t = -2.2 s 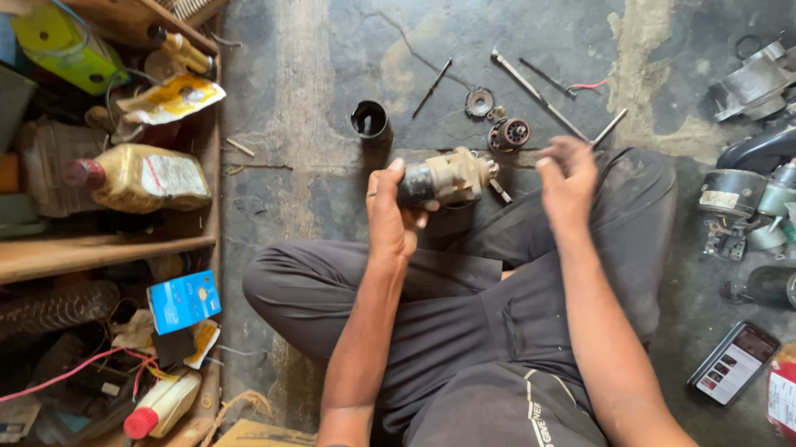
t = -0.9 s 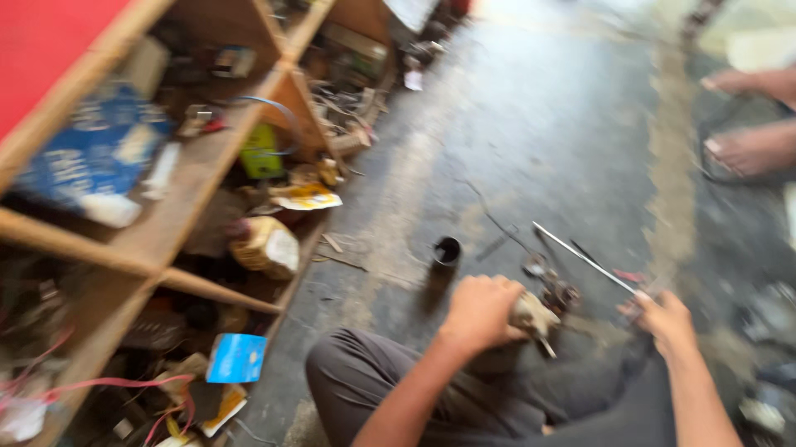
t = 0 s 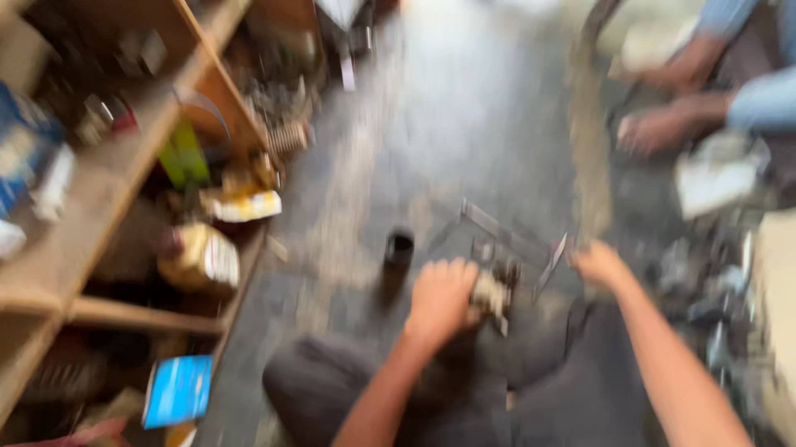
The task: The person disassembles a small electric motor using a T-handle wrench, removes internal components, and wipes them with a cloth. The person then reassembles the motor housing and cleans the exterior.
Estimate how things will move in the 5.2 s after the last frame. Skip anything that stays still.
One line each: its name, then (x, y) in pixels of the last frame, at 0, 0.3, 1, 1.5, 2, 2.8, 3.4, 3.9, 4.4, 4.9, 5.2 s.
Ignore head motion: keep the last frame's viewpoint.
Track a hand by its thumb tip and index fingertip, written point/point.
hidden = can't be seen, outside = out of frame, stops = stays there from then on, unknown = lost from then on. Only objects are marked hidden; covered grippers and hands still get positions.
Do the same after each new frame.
T-handle socket wrench: (514, 242) (523, 248) (594, 282) (565, 281) (552, 280) (548, 288) (549, 271) (544, 278) (553, 278) (559, 286) (556, 286)
cast aluminium motor housing: (490, 296) (494, 297) (486, 302) (491, 302) (494, 303) (493, 306) (492, 313) stops
right hand: (562, 257)/(578, 260) (549, 273)/(572, 269) (693, 246)/(667, 278) (633, 240)/(617, 271) (601, 236)/(606, 263) (628, 257)/(608, 265) (654, 264)/(632, 266) (603, 247)/(598, 250) (571, 257)/(557, 265) (578, 273)/(570, 264) (590, 256)/(564, 264)

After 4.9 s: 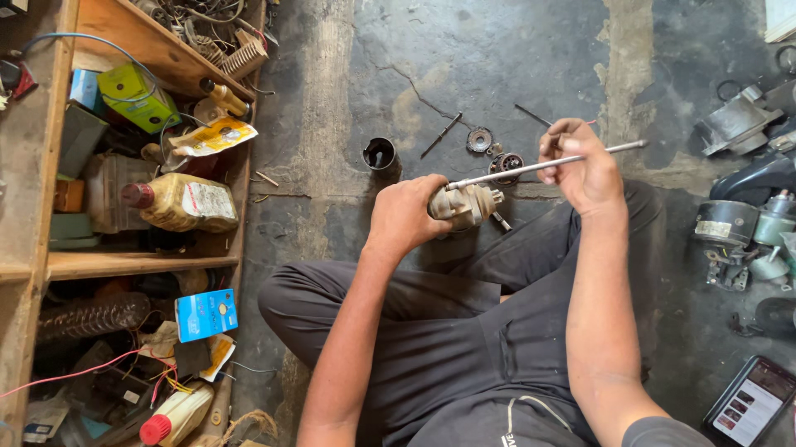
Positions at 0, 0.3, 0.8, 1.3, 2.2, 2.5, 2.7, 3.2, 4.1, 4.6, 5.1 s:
T-handle socket wrench: (550, 163) (550, 162) (574, 184) (556, 187) (555, 186) (553, 188) (556, 187) (550, 171) (554, 187) stops
right hand: (569, 143)/(560, 133) (588, 118)/(558, 134) (656, 151)/(619, 167) (620, 156)/(581, 178) (690, 129)/(649, 144) (672, 142)/(656, 159) (677, 147)/(656, 165) (674, 147)/(644, 166) (605, 135)/(598, 143) (593, 181)/(584, 160) (595, 160)/(609, 137)

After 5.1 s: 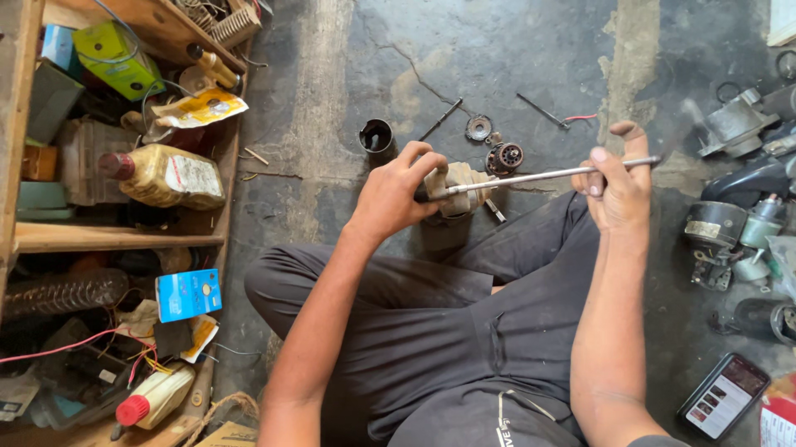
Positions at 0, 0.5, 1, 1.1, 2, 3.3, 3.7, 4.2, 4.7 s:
T-handle socket wrench: (553, 174) (548, 162) (545, 162) (549, 164) (548, 165) (554, 171) (574, 138) (553, 129) (548, 134)
left hand: (439, 204)/(441, 166) (444, 203)/(437, 168) (443, 203)/(437, 169) (446, 205)/(437, 170) (447, 204)/(438, 168) (446, 203)/(436, 170) (455, 197)/(438, 165) (453, 199)/(435, 148) (451, 200)/(433, 138)
right hand: (596, 153)/(612, 130) (604, 126)/(595, 138) (603, 144)/(600, 127) (603, 132)/(592, 123) (605, 126)/(566, 130) (638, 128)/(602, 140) (624, 107)/(603, 130) (583, 121)/(579, 127) (446, 173)/(445, 166)

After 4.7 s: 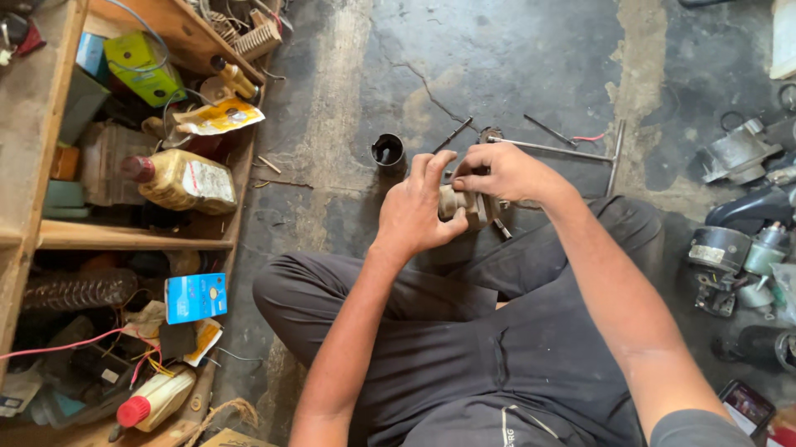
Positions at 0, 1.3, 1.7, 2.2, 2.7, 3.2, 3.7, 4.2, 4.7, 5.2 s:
cast aluminium motor housing: (470, 207) (462, 203) (464, 202) (464, 202) (475, 204) (458, 208) (463, 203) (467, 199) (471, 196) (493, 196)
black cylindrical solenoid: hidden hidden hidden hidden hidden hidden hidden (446, 193) (506, 166) (505, 183)
left hand: (462, 212)/(448, 152) (462, 211)/(447, 146) (463, 212)/(449, 146) (462, 210)/(449, 146) (465, 211)/(449, 144) (460, 220)/(439, 142) (466, 219)/(450, 145) (411, 225)/(404, 179) (467, 226)/(439, 182) (485, 231)/(461, 179)
right hand: (457, 187)/(456, 180) (471, 190)/(459, 177) (467, 185)/(463, 177) (467, 185)/(460, 174) (487, 180)/(485, 173) (474, 210)/(458, 181) (457, 230)/(442, 186) (448, 215)/(453, 170) (525, 169)/(505, 141) (509, 211)/(500, 171)

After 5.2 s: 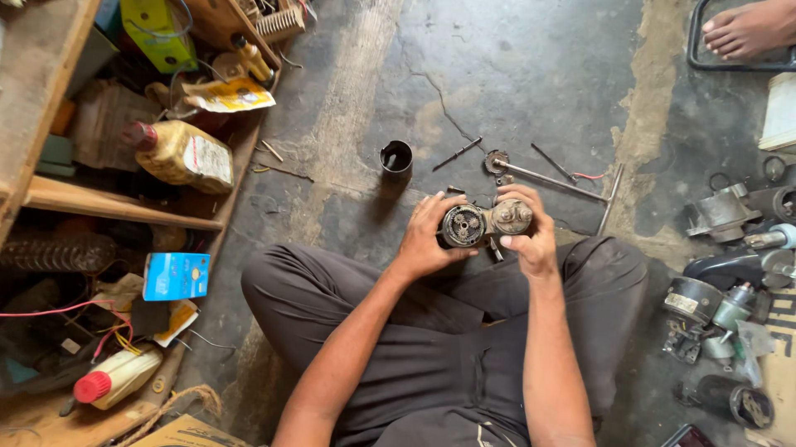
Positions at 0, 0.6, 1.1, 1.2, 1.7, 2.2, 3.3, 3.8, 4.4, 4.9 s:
black cylindrical solenoid: (511, 216) (569, 202) (545, 200) (544, 195) (545, 192) (553, 201) stops
right hand: (507, 242)/(503, 200) (559, 191)/(565, 213) (552, 180)/(540, 205) (556, 178)/(540, 202) (538, 191)/(555, 190) (497, 230)/(498, 209) (532, 225)/(545, 200) (515, 239)/(524, 201) (503, 231)/(512, 206) (507, 222)/(509, 206)

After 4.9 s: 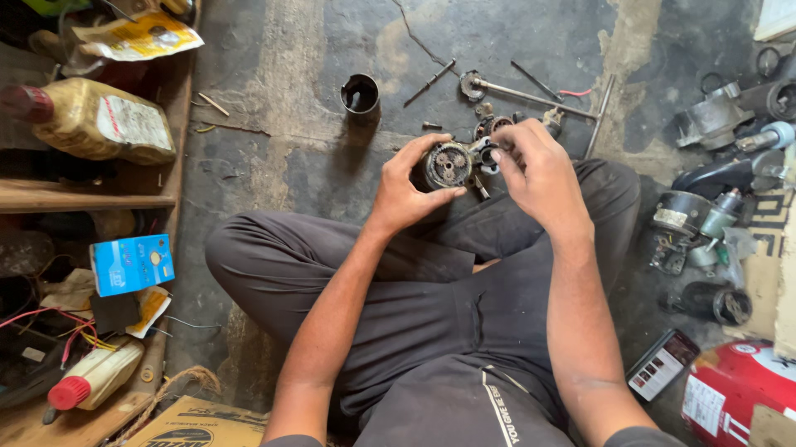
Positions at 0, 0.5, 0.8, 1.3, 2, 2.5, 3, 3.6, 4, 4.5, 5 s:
cast aluminium motor housing: (476, 160) (471, 168) (472, 167) (460, 164) (461, 194) (483, 179) (465, 169) (459, 170) stops
planetary gear and pinion drive assembly: (449, 165) (450, 172) (451, 171) (424, 143) (344, 129) (364, 136) (388, 155) (400, 172) (414, 176) (419, 177) (421, 174)
left hand: (460, 192)/(444, 138) (460, 195)/(445, 140) (463, 195)/(446, 141) (434, 156)/(422, 121) (305, 118)/(337, 99) (360, 127)/(351, 109) (352, 133)/(389, 121) (356, 133)/(426, 135) (377, 144)/(437, 141) (401, 153)/(428, 146) (405, 156)/(424, 144)
right hand: (494, 157)/(495, 139) (489, 171)/(492, 145) (493, 167)/(498, 149) (486, 185)/(502, 135) (443, 222)/(464, 166) (469, 209)/(495, 157) (449, 191)/(485, 150) (478, 205)/(552, 145) (420, 216)/(448, 191) (430, 200)/(445, 192) (455, 191)/(466, 184)

